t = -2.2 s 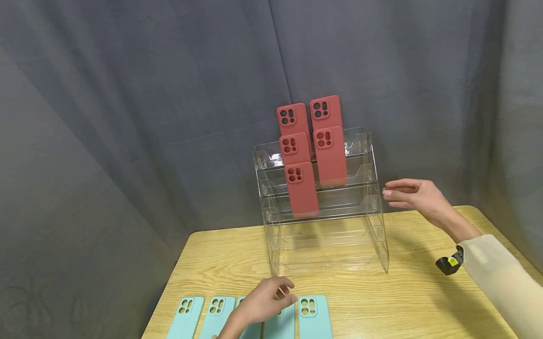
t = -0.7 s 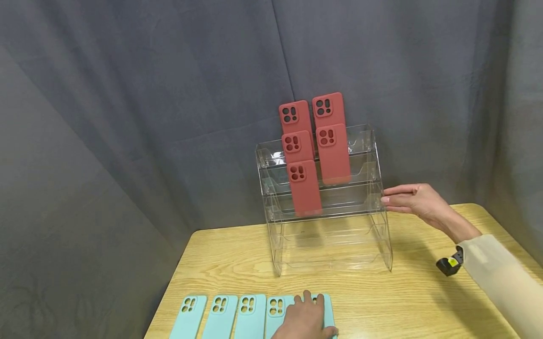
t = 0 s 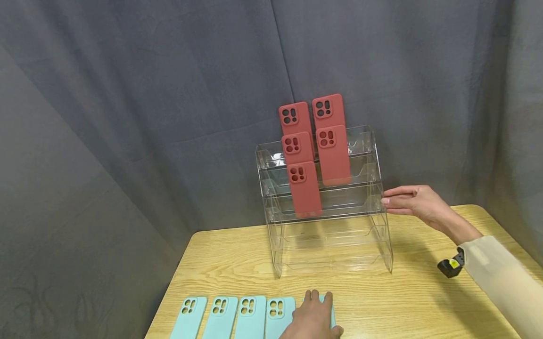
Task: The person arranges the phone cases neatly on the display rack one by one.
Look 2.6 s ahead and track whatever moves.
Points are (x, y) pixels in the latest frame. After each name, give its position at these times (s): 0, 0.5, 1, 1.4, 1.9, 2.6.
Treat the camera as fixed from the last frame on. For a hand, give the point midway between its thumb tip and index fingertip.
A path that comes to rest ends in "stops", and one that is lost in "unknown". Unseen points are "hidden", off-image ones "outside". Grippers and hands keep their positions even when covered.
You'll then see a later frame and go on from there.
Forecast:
mint green phone case: (319, 322) (319, 323) (323, 318) (322, 321) (324, 322) (331, 249)
left hand: (334, 305) (336, 310) (339, 298) (337, 305) (338, 302) (340, 225)

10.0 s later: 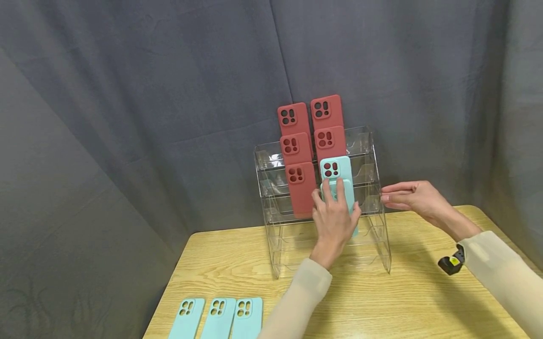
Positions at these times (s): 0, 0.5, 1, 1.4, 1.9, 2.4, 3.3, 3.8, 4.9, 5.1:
mint green phone case: (247, 323) (247, 323) (247, 323) (247, 323) (247, 323) (247, 323) (251, 324) (254, 325) (299, 243) (302, 229)
left hand: (345, 188) (346, 194) (341, 199) (311, 230) (277, 270) (266, 296) (267, 304) (270, 301) (304, 214) (309, 203)

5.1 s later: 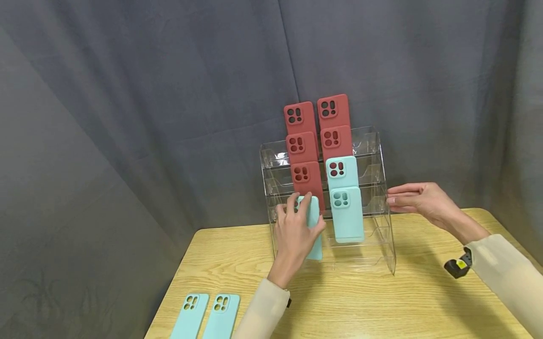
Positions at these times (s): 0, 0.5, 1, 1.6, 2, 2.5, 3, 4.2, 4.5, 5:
mint green phone case: (307, 228) (311, 209) (311, 216) stops
left hand: (314, 202) (315, 187) (318, 194) (318, 195) (316, 200) (282, 217) (252, 251) (239, 299) (242, 300) (248, 293)

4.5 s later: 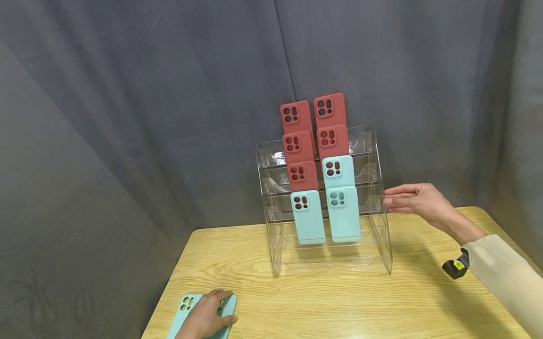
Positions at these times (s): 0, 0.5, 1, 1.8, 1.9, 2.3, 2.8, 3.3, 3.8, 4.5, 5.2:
mint green phone case: (219, 321) (224, 318) (252, 297) (320, 254) (325, 251) (339, 241) (348, 239) stops
left hand: (240, 298) (245, 291) (268, 262) (329, 228) (334, 225) (348, 216) (357, 215) (358, 218) (309, 225) (242, 275) (211, 295)

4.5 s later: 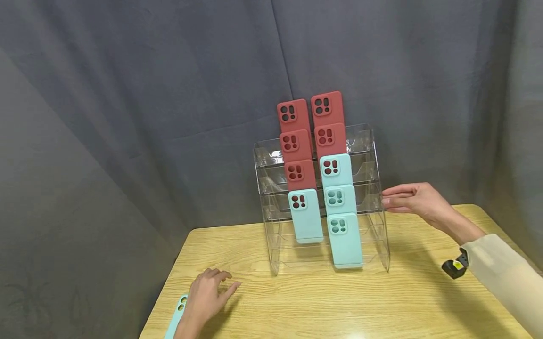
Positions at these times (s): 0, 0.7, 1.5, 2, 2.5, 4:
mint green phone case: (182, 320) (185, 319) (188, 319) (222, 289) (275, 258) (309, 243)
left hand: (240, 275) (209, 295) (211, 297) (241, 262) (286, 235) (314, 221)

